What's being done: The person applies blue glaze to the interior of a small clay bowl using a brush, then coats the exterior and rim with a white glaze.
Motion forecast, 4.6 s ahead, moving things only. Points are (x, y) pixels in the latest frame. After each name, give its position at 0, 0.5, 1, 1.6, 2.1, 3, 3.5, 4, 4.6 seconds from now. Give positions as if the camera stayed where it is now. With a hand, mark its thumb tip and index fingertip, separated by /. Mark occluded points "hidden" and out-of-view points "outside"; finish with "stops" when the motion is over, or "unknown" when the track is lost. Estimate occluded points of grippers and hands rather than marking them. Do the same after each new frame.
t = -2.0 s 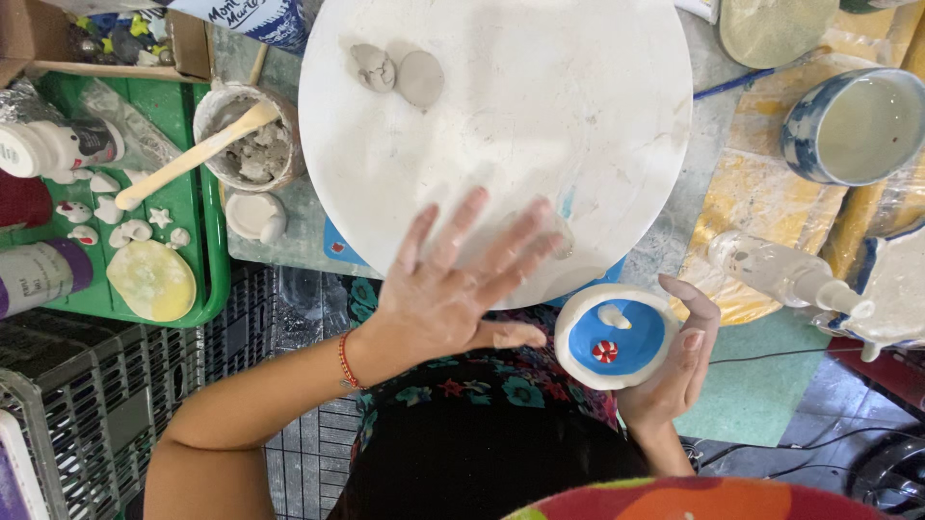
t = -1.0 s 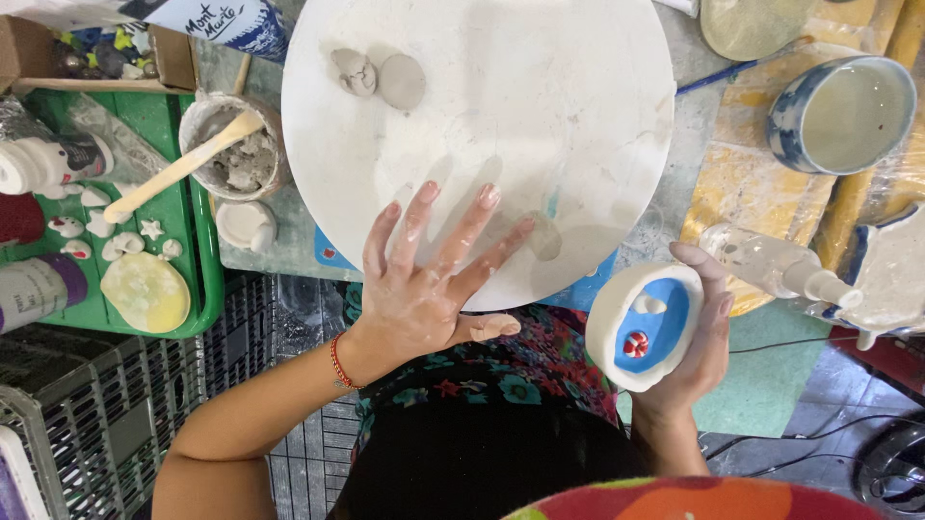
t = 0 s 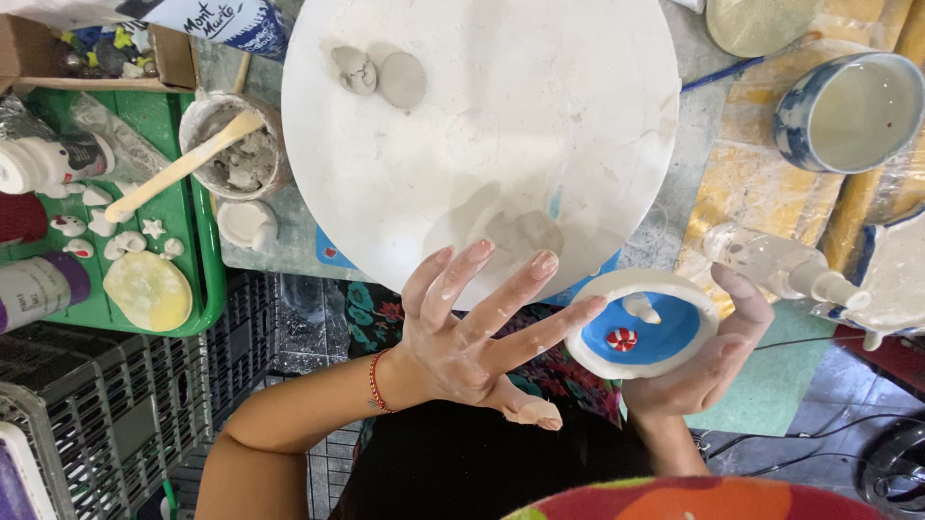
small white clay bowl with blue interior: (642, 324) (645, 323) (647, 326) (653, 329) (653, 329) (668, 328) stops
left hand: (566, 428)/(592, 307) (558, 423)/(587, 303) (550, 424)/(590, 298) (536, 398)/(620, 320) (534, 389)/(617, 317) (545, 396)/(626, 321) (556, 391)/(628, 319) (543, 380)/(619, 316) (584, 409)/(624, 300)
right hand: (746, 346)/(714, 281) (749, 340)/(716, 282) (747, 336)/(716, 275) (746, 328)/(705, 268) (744, 338)/(721, 271) (680, 319)/(757, 305) (736, 343)/(735, 289) (752, 346)/(717, 283) (716, 364)/(769, 344)

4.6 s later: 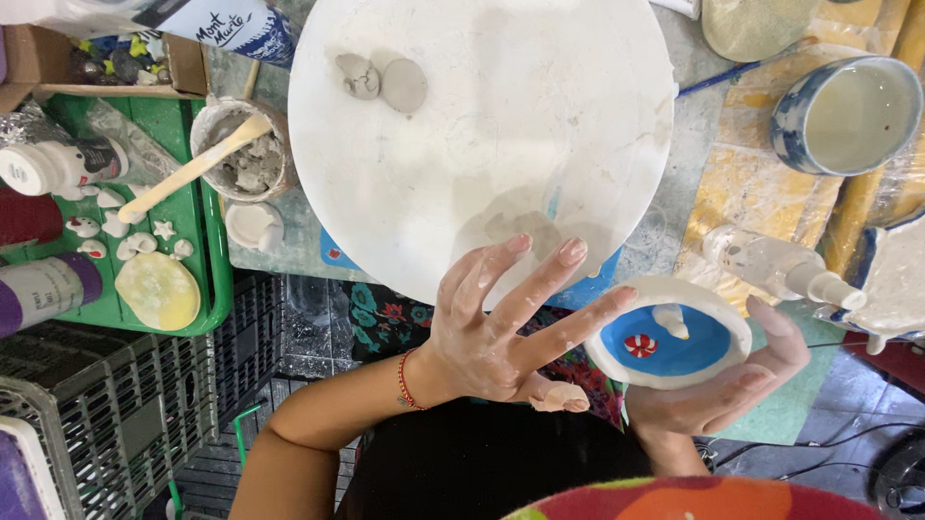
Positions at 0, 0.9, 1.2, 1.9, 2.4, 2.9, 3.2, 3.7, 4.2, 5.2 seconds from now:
small white clay bowl with blue interior: (668, 334) (673, 322) (672, 324) (686, 328) (678, 329) (500, 279) (435, 302) (448, 308) (442, 305) (448, 310)
blue-handled paintbrush: (721, 77) (721, 77) (721, 77) (721, 77) (721, 77) (721, 77) (721, 77) hidden hidden (798, 264)
left hand: (585, 409)/(624, 301) (572, 406)/(603, 309) (571, 386)/(623, 306) (528, 320)/(602, 313) (521, 327)/(501, 308) (394, 228)/(494, 230) (357, 210)/(430, 246) (372, 226)/(438, 247) (373, 222)/(429, 243) (378, 223)/(462, 272)
right hand: (718, 364)/(771, 345) (742, 339)/(759, 304) (732, 322)/(729, 269) (700, 314)/(754, 280) (756, 349)/(741, 286) (521, 339)/(550, 280) (609, 306)/(622, 306) (709, 117)/(711, 95) (702, 116)/(707, 87) (805, 213)/(821, 209)

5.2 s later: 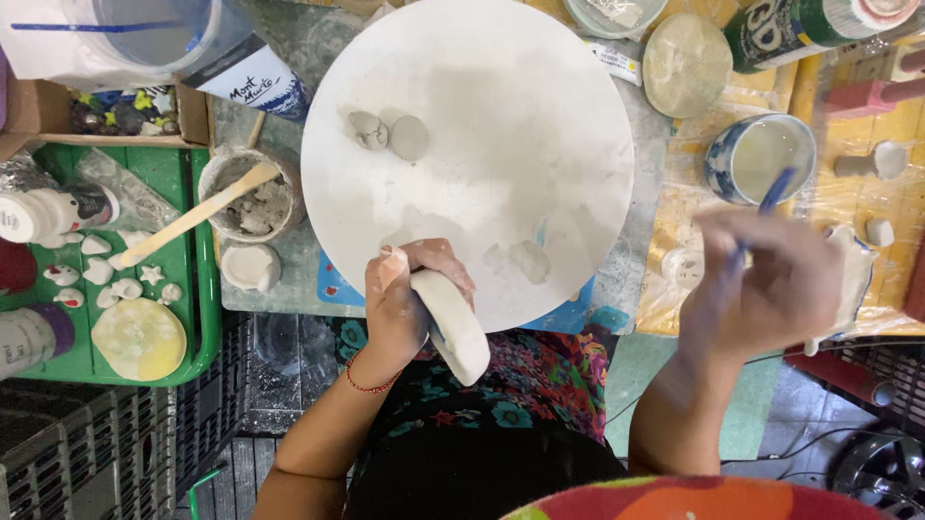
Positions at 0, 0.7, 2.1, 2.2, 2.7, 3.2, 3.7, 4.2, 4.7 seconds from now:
small white clay bowl with blue interior: (449, 325) (462, 325) (462, 327) (464, 326) (487, 319) (489, 318) (492, 319) stops
blue-handled paintbrush: (733, 267) (622, 351) (677, 378) (674, 400) (622, 425) (627, 426) (641, 430) (678, 411) (692, 387)
left hand: (386, 250)/(458, 291) (416, 285)/(460, 284) (437, 298)/(468, 291) (439, 298)/(470, 290) (490, 304)/(497, 288) (493, 303)/(497, 286) (501, 307)/(501, 285) (522, 303)/(522, 282) (521, 303)/(521, 276)
right hand: (733, 228)/(744, 224) (585, 321)/(588, 301) (672, 379)/(704, 357) (655, 398)/(696, 375) (591, 429)/(615, 406) (590, 392)/(614, 400) (607, 415)/(617, 425) (718, 425)/(697, 393) (729, 391)/(717, 365)

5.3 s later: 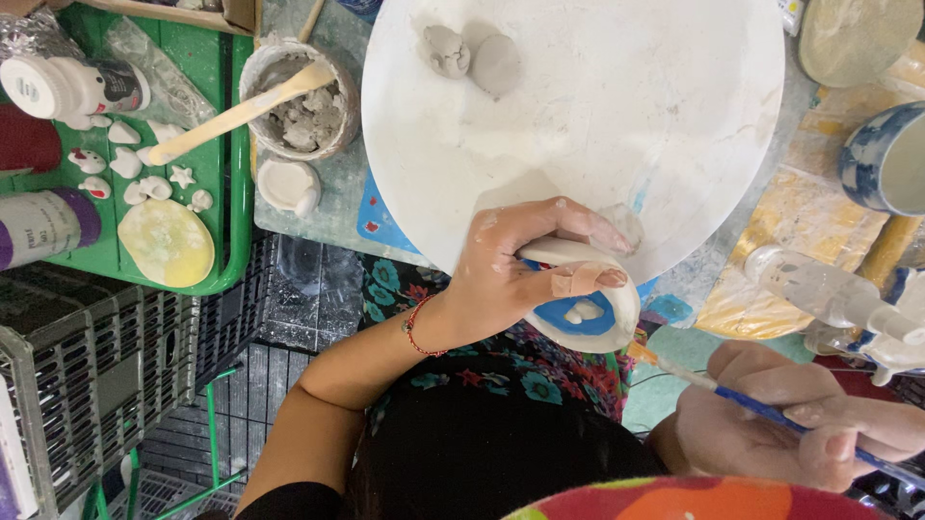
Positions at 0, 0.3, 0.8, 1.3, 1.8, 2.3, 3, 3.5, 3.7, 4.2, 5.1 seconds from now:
blue-handled paintbrush: (788, 420) (731, 437) (726, 432) (743, 438) (732, 430) (721, 350) (769, 385) (739, 429) (739, 429) (739, 436) (737, 422)
left hand: (609, 287)/(613, 251) (604, 278)/(612, 245) (602, 264)/(605, 240) (601, 257)/(608, 232) (606, 256)/(607, 231) (558, 230)/(561, 222) (568, 238)/(569, 225) (597, 254)/(594, 233) (600, 252)/(596, 235) (603, 256)/(597, 233) (608, 260)/(601, 234)
right hand: (834, 430)/(799, 396) (696, 435)/(714, 410) (713, 416)/(716, 414) (761, 449)/(768, 427) (805, 473)/(899, 470) (714, 334)/(737, 325) (780, 380)/(792, 364) (767, 449)/(781, 416) (776, 450)/(789, 416) (771, 454)/(781, 415) (764, 446)/(785, 412)

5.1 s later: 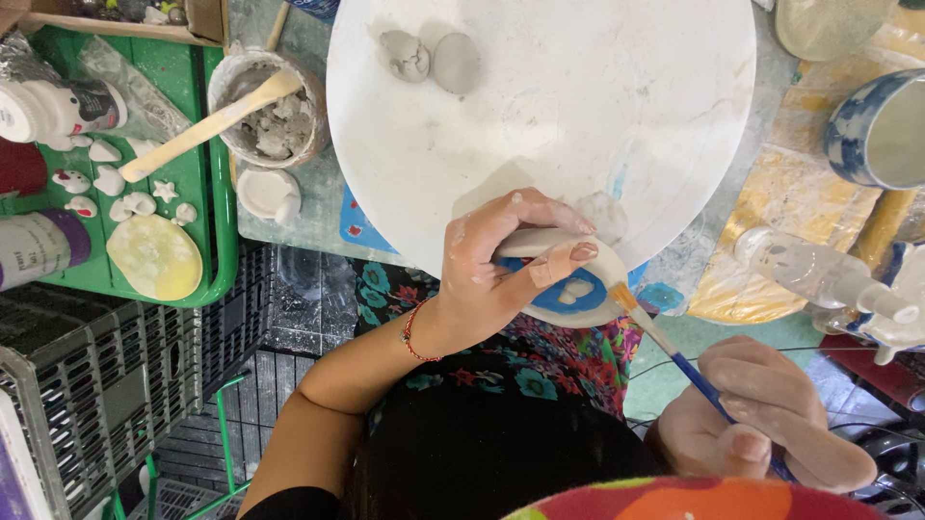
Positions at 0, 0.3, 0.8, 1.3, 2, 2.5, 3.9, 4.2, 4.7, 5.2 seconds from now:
small white clay bowl with blue interior: (564, 277) (562, 277) (564, 277) (564, 277) (565, 276) (565, 277) (564, 277) (565, 277) (546, 286) (524, 296)
blue-handled paintbrush: (727, 413) (776, 425) (769, 379) (746, 405) (729, 413) (713, 423) (721, 400) (720, 421) (742, 373) (692, 328)
left hand: (584, 254)/(577, 228) (583, 255)/(573, 231) (584, 255)/(574, 230) (585, 255)/(575, 230) (584, 251)/(577, 228) (586, 253)/(579, 229) (584, 252)/(575, 231) (583, 252)/(576, 230) (544, 242)/(541, 228) (508, 227)/(515, 225)
right hand: (754, 437)/(775, 401) (815, 434)/(807, 391) (805, 383)/(775, 358) (789, 424)/(782, 386) (760, 444)/(764, 398) (723, 425)/(727, 393) (754, 425)/(767, 394) (743, 449)/(758, 402) (763, 362)/(780, 351) (663, 296)/(693, 289)

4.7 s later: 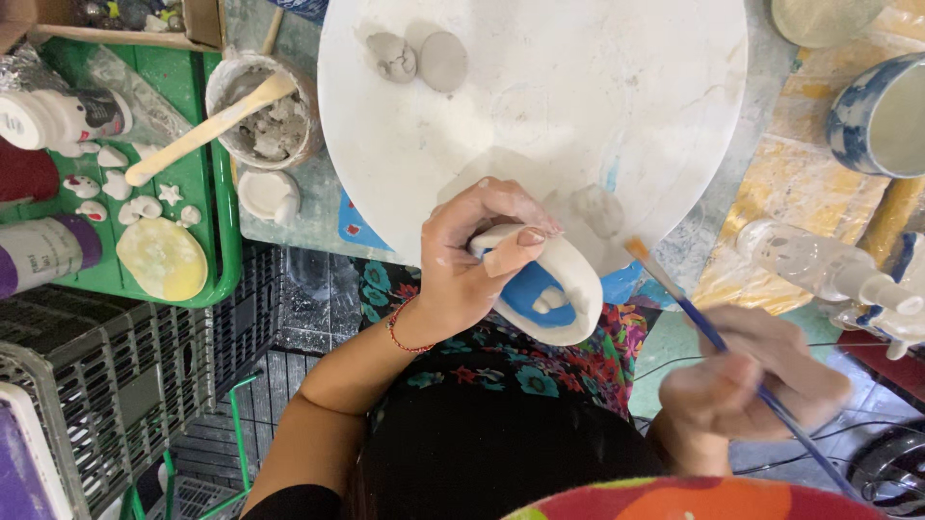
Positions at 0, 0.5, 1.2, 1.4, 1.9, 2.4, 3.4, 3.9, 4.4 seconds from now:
small white clay bowl with blue interior: (539, 283) (517, 293) (518, 293) (520, 293) (523, 291) (527, 293) (539, 295) (540, 296) (563, 296)
blue-handled paintbrush: (740, 367) (687, 322) (714, 349) (692, 323) (723, 368) (805, 357) (716, 423) (703, 416) (720, 418)
left hand: (536, 239)/(533, 226) (500, 225)/(507, 223) (501, 222)/(507, 224) (504, 225)/(511, 224) (507, 224)/(511, 221) (527, 254)/(517, 227) (562, 282)/(544, 253) (564, 282)/(546, 254) (586, 277)/(571, 256)
right hand: (761, 355)/(779, 344) (656, 291)/(688, 284) (683, 300)/(713, 300) (657, 277)/(690, 291) (712, 327)/(730, 327) (799, 377)/(874, 355) (739, 440)/(866, 450) (737, 440)/(845, 435) unknown

